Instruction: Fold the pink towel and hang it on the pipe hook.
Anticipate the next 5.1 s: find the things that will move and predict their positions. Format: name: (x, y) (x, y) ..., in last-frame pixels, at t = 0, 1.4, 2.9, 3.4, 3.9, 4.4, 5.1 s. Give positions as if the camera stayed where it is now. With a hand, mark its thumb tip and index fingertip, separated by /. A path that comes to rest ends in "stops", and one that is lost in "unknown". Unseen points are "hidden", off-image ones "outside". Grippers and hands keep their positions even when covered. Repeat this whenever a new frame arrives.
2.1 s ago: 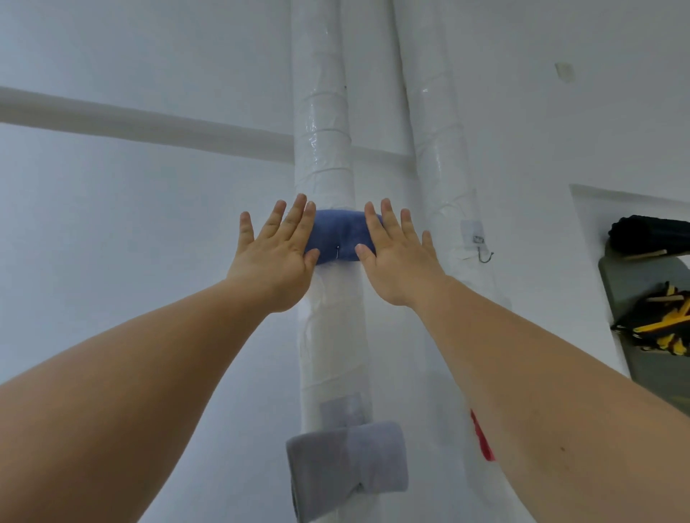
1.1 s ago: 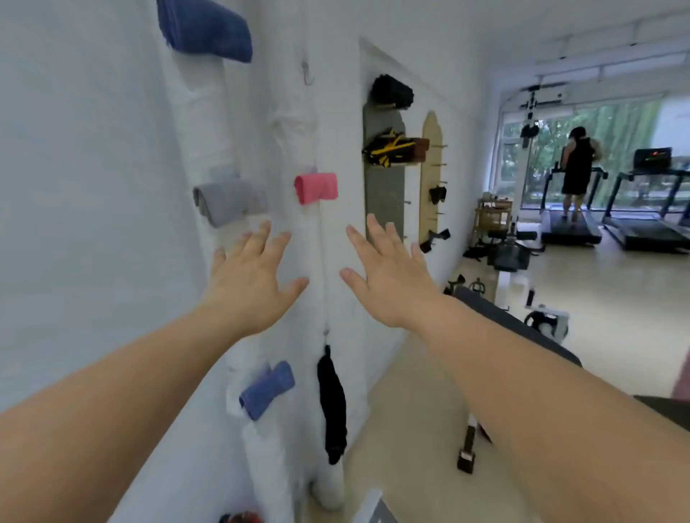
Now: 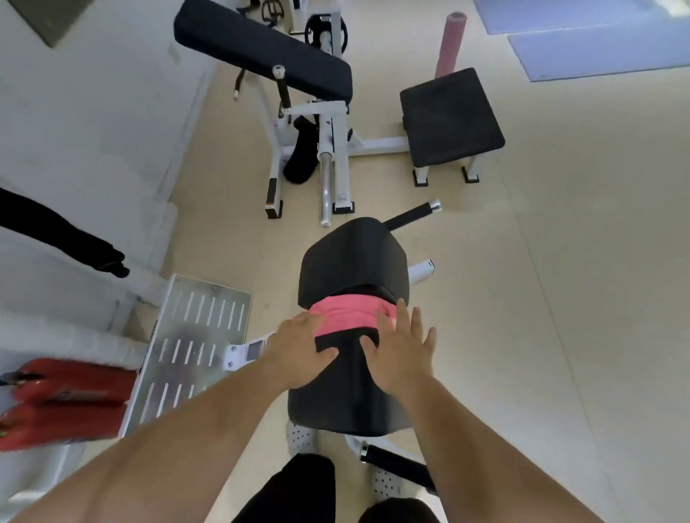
pink towel: (351, 314) (354, 309) outside outside outside outside outside
left hand: (338, 347)/(325, 315) (331, 303)/(332, 304) outside outside outside outside outside
right hand: (365, 332)/(380, 303) (343, 327)/(374, 312) outside (17, 467)/(29, 467) outside outside outside

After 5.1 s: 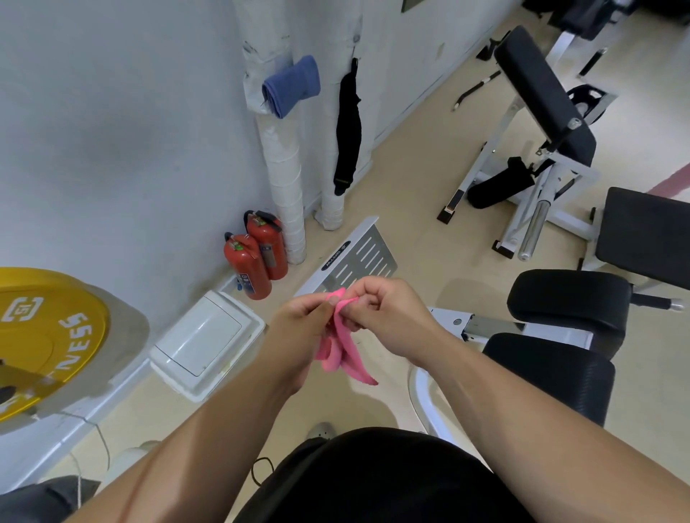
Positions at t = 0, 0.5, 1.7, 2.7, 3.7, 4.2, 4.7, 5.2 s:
pink towel: (341, 340) (342, 337) (447, 183) (461, 188) (467, 190) (513, 166) (494, 138) (448, 140)
left hand: (335, 297)/(354, 308) (328, 294)/(346, 295) (354, 168)/(369, 177) (441, 172)/(452, 179) (438, 158)/(448, 163) (500, 139)/(520, 105) (484, 102)/(519, 95) (404, 69)/(442, 50)
right hand: (344, 307)/(344, 310) (330, 294)/(349, 301) (497, 167)/(515, 164) (471, 171)/(482, 177) (486, 175)/(492, 176) (513, 120)/(533, 95) (496, 175)/(499, 155) (481, 207)/(477, 202)

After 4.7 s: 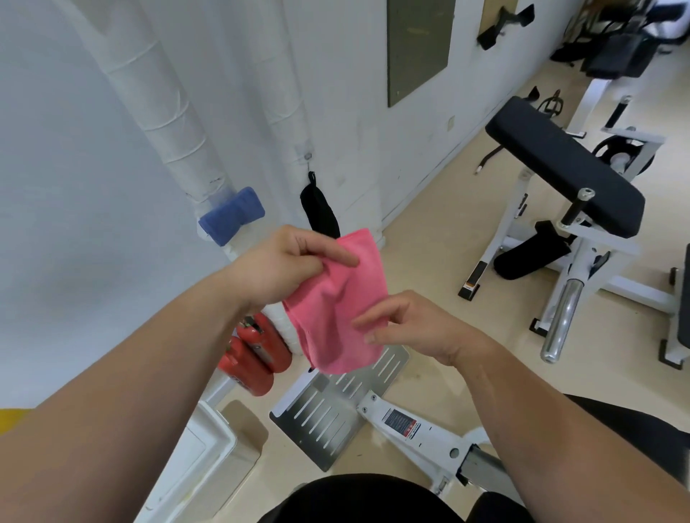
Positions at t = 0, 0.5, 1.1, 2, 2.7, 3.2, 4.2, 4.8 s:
pink towel: (340, 304) (312, 295) (341, 319) (340, 304) (309, 271) (211, 230) (279, 95) outside
left hand: (316, 268)/(355, 258) (240, 236)/(278, 212) (258, 298)/(270, 268) (350, 301)/(352, 272) (278, 281)/(256, 246) (198, 250)/(187, 208) (266, 99)/(249, 81) outside
right hand: (363, 339)/(353, 321) (384, 357)/(370, 356) (420, 324)/(400, 299) (352, 287)/(345, 252) (331, 234)/(335, 203) (235, 218)/(216, 209) (292, 87)/(285, 65) outside

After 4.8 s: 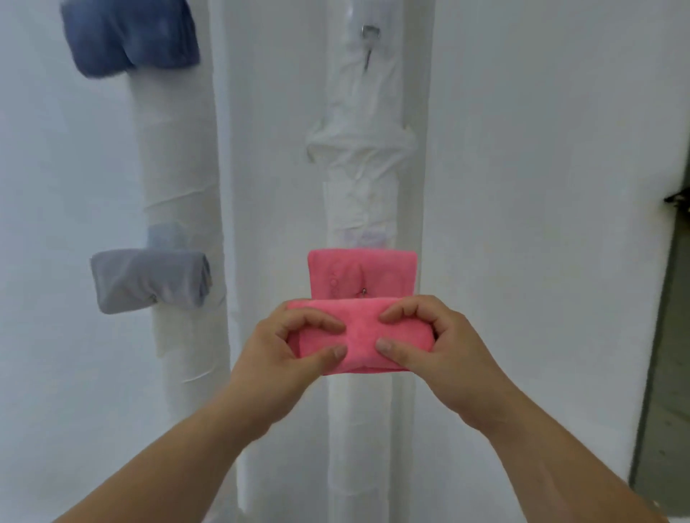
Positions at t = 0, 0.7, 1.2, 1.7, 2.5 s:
pink towel: (361, 335) (375, 29) (365, 42) (366, 47) (368, 49)
left hand: (345, 354)/(339, 333) (355, 47)/(357, 17) (346, 56)/(348, 31) (356, 47)/(338, 40) (356, 57)/(346, 11)
right hand: (376, 347)/(383, 321) (384, 34)/(391, 5) (374, 46)/(381, 25) (378, 34)/(394, 32) (385, 40)/outside

